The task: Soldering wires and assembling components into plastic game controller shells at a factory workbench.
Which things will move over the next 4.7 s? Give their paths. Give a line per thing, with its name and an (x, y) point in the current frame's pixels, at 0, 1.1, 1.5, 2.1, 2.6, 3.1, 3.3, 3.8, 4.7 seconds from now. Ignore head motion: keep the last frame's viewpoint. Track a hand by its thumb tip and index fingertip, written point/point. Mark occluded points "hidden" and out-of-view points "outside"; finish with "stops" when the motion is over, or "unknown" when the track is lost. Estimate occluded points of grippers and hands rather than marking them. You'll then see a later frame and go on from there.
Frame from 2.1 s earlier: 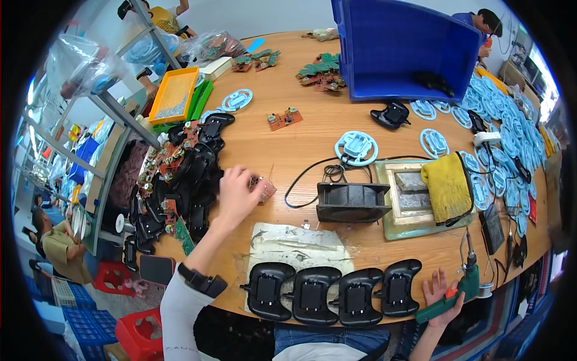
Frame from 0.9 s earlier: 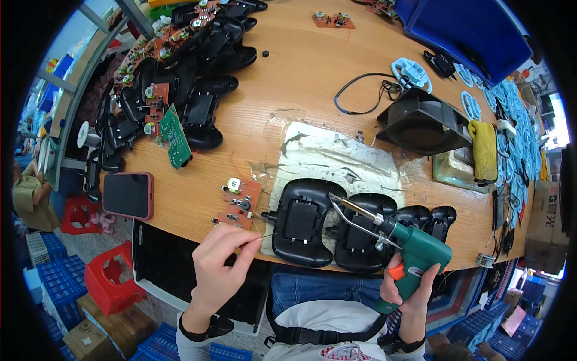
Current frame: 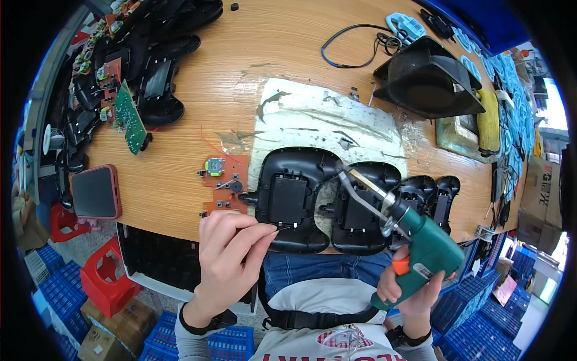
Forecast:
green soldering gun: (429, 246) (392, 286) (393, 289) (396, 286) (399, 287) stops
right hand: (449, 274)/(395, 254) (408, 329)/(392, 291) (410, 331)/(396, 289) (411, 330)/(397, 294) (412, 318)/(407, 293) (421, 330)/(418, 280) (423, 327)/(417, 277) (415, 329)/(411, 278) (411, 332)/(412, 285)

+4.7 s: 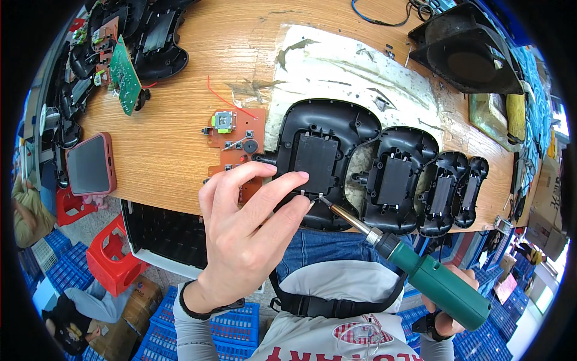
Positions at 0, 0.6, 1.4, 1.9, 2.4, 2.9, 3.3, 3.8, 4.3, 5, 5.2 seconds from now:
green soldering gun: (429, 275) (458, 265) (486, 266) (514, 314) (528, 311) (529, 307) (534, 304) hidden hidden hidden hidden
right hand: (439, 329)/(438, 274) (465, 309)/(441, 269) (489, 285)/(436, 256) (494, 281)/(440, 260) (497, 300)/(478, 274) (488, 298)/(466, 268) (489, 289)/(468, 261) (492, 282)/(480, 262) (492, 305)/(492, 285) (492, 311)/(502, 310) (504, 312)/(513, 311)

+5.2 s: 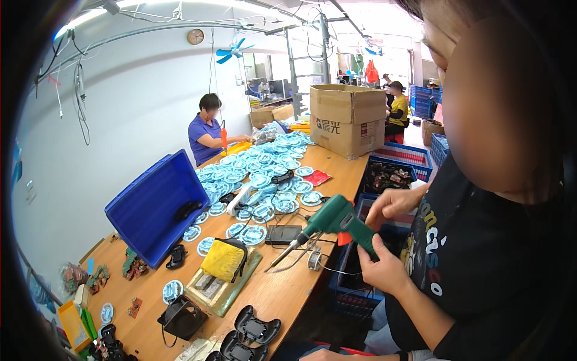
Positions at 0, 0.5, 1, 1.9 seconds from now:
right hand: (380, 239)/(370, 235) (372, 237)/(371, 238) (360, 209)/(366, 220) (360, 222)/(370, 217)

